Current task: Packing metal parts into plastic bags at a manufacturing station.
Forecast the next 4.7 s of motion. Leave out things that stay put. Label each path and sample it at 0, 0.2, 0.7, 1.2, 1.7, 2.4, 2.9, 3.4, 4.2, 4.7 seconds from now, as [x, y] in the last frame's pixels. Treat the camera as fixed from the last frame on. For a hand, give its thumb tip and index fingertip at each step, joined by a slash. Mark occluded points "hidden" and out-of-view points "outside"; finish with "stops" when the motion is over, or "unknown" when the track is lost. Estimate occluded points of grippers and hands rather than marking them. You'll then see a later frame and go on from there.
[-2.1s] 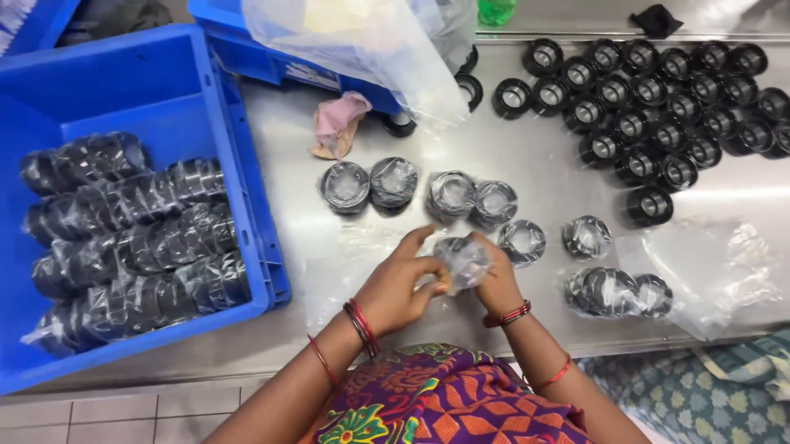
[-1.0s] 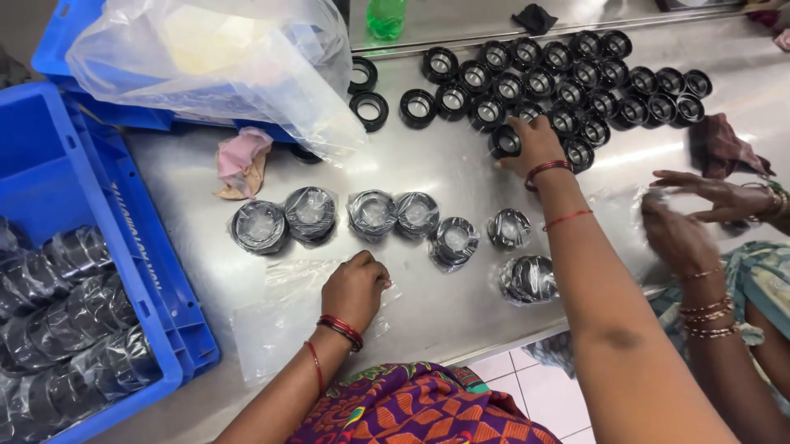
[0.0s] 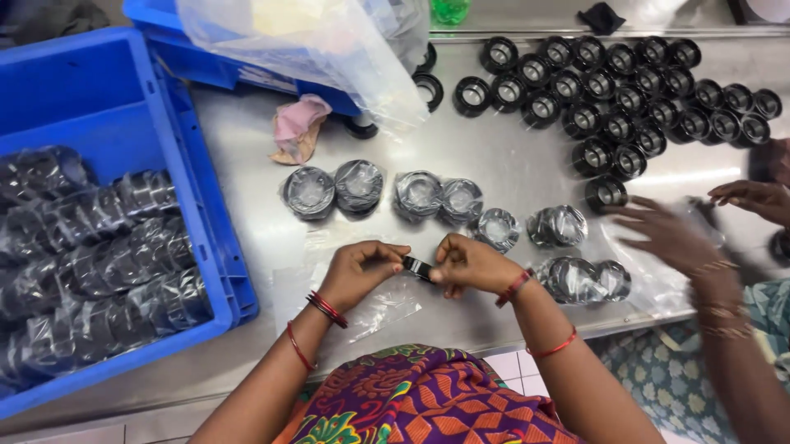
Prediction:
black metal ring: [418, 268] [406, 271] [369, 329] [418, 282] [489, 214] [495, 219] stops
black metal ring: [472, 95] [472, 95] [472, 95] [472, 95] [472, 95] [462, 105] [453, 227] [407, 272] [374, 249] [400, 245]
small clear plastic bag: [377, 300] [379, 303] [393, 312] [418, 282] [490, 215] [495, 219] stops
small clear plastic bag: hidden hidden hidden hidden [347, 285] [352, 294] [361, 297] [356, 288] [372, 288] [404, 279]
left hand: [399, 271]/[398, 266] [394, 270]/[391, 264] [390, 283]/[382, 283] [404, 299]/[405, 290] [379, 271]/[376, 245] [373, 273]/[375, 272] [381, 275]/[379, 273] [380, 273]/[380, 271] [365, 260]/[369, 251] [400, 227]/[400, 221]
right hand: [433, 280]/[439, 262] [429, 283]/[427, 264] [406, 304]/[407, 231] [433, 276]/[424, 261] [485, 238]/[502, 220] [449, 132]/[474, 93] [469, 259]/[442, 213] [421, 282]/[417, 259] [379, 268]/[381, 235] [396, 279]/[399, 204]

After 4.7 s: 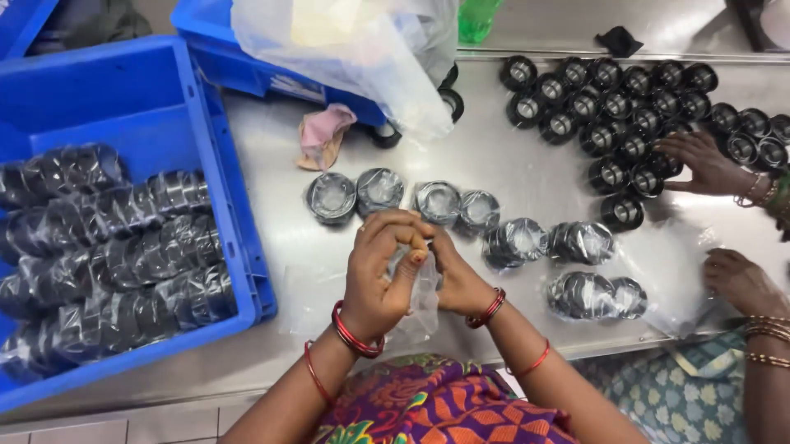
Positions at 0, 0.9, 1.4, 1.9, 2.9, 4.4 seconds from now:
black metal ring: [413, 257] [456, 235] [464, 207] stops
black metal ring: [449, 106] [449, 106] [449, 106] [435, 109] [401, 288] [413, 286]
small clear plastic bag: [416, 290] [456, 235] [465, 207] stops
small clear plastic bag: hidden hidden [355, 306] [370, 303] [364, 306] [420, 297]
left hand: [413, 239]/[413, 234] [401, 283]/[399, 265] [347, 296]/[350, 291] [374, 287]/[366, 281] [378, 296]/[377, 290] [402, 285]/[402, 282]
right hand: [405, 291]/[411, 217] [448, 245]/[448, 230] [482, 227]/[476, 196] [446, 113]/[448, 88] [428, 301]/[414, 259] [396, 287]/[399, 266]

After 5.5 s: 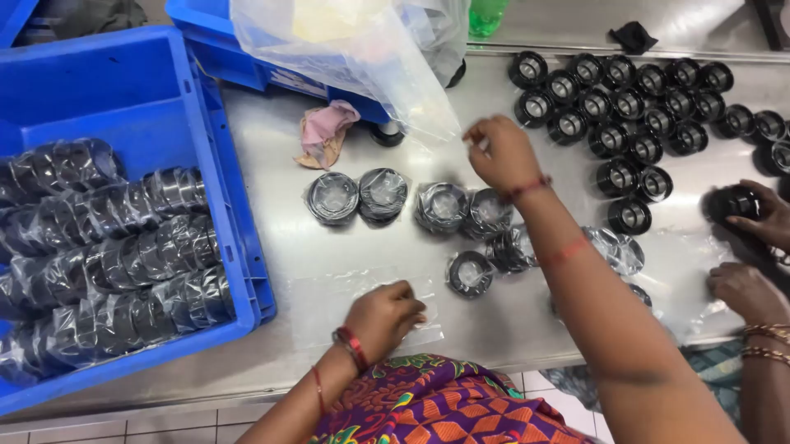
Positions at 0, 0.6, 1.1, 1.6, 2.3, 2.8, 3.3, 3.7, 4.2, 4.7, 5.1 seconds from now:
black metal ring: [389, 131] [422, 149] [477, 241] [438, 311] [410, 294] [411, 282] [414, 268] [420, 281] [429, 300] [477, 269] [475, 260]
small clear plastic bag: [389, 308] [375, 308] [364, 306] [373, 306] [396, 320] [404, 308] [413, 282] [443, 286] [424, 299] [477, 268] [475, 260]
left hand: [419, 315]/[418, 309] [413, 302]/[411, 298] [406, 299]/[398, 294] [406, 311]/[405, 304] [400, 306]/[398, 302] [406, 290]/[400, 292] [390, 268]/[386, 268] [446, 285]/[439, 283] [413, 315]/[409, 305] [384, 295]/[378, 278] [397, 316]/[397, 311]
right hand: [470, 152]/[466, 139] [408, 141]/[421, 109] [486, 273]/[472, 214] [452, 333]/[440, 287] [410, 311]/[409, 291] [422, 296]/[425, 275] [456, 279]/[461, 275] [414, 298]/[415, 249] [453, 300]/[425, 287] [467, 298]/[492, 273] [469, 272]/[482, 243]

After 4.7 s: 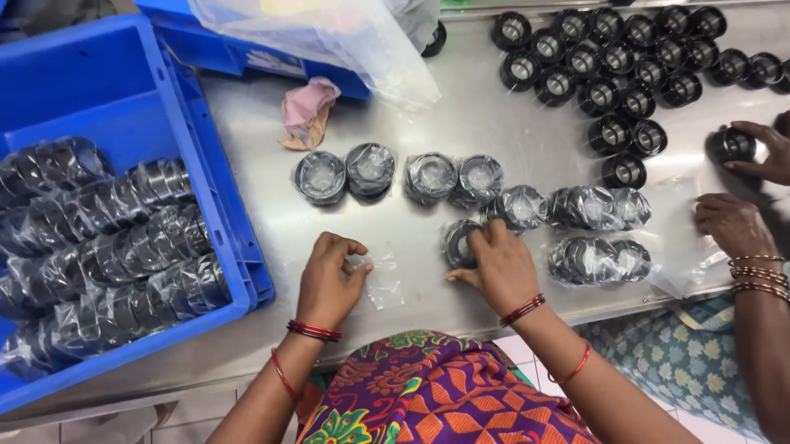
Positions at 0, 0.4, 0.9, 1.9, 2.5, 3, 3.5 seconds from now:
black metal ring: [432, 38] [432, 38] [420, 117] [392, 300] [365, 360] [380, 382] [364, 359]
small clear plastic bag: [358, 277] [358, 277] [369, 290] [358, 317] [375, 369] [394, 366] [368, 344]
left hand: [372, 271]/[364, 256] [386, 291]/[386, 287] [390, 296]/[387, 293] [375, 295]/[373, 288] [370, 321]/[366, 317] [378, 336]/[373, 336] [360, 338]/[357, 323]
right hand: [454, 269]/[476, 242] [453, 243]/[464, 213] [428, 65]/[438, 34] [402, 298]/[415, 277] [388, 324]/[391, 284] [372, 336]/[366, 278] [392, 320]/[366, 305]

